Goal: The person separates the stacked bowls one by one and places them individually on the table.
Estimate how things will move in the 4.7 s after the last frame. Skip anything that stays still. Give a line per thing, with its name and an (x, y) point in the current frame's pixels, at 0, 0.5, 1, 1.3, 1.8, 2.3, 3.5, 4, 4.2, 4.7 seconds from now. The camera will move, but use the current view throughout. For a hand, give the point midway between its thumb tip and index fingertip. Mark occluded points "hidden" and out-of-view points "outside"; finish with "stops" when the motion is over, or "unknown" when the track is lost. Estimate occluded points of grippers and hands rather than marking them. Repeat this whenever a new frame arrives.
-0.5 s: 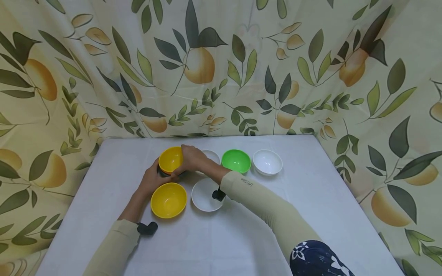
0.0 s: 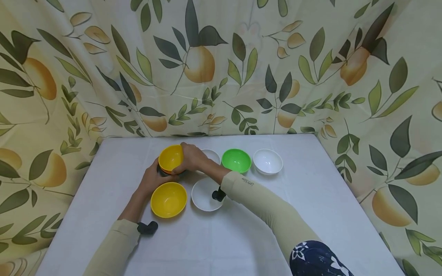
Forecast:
yellow plastic bowl: (171, 158) (176, 152) (191, 157) (204, 163) (233, 176) (244, 190) (243, 191) stops
right hand: (184, 161) (187, 156) (202, 159) (217, 164) (243, 178) (252, 190) (251, 186) (225, 174) (212, 165) (191, 150)

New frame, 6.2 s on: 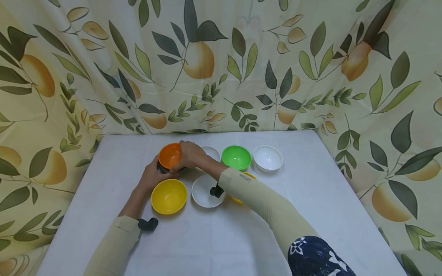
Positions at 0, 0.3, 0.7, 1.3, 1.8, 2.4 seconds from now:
orange plastic bowl: (172, 156) (171, 152) (183, 152) (223, 164) (268, 174) (278, 186)
right hand: (183, 159) (182, 156) (193, 156) (230, 166) (272, 176) (283, 189)

